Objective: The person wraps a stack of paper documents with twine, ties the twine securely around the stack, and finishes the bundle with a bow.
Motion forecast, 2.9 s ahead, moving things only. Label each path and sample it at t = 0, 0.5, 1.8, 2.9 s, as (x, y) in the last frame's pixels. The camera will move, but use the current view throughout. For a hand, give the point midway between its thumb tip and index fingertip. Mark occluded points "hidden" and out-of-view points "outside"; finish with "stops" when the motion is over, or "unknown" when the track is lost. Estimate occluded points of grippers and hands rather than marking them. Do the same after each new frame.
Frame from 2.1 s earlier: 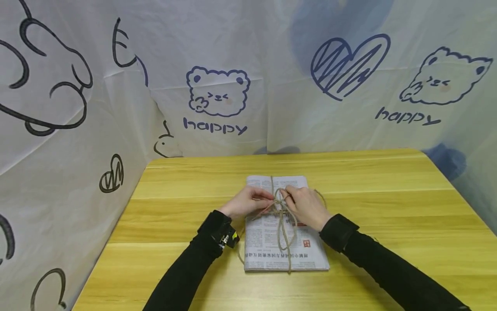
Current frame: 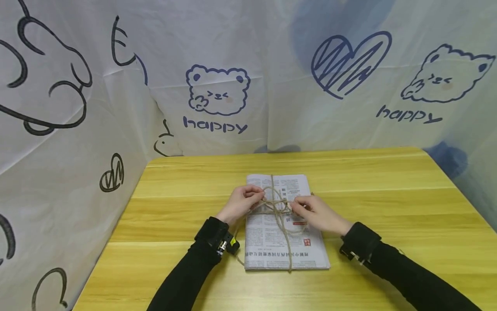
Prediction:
left hand: (261, 192) (254, 193) (246, 196) (246, 199)
right hand: (290, 207) (297, 205) (310, 208) (314, 209)

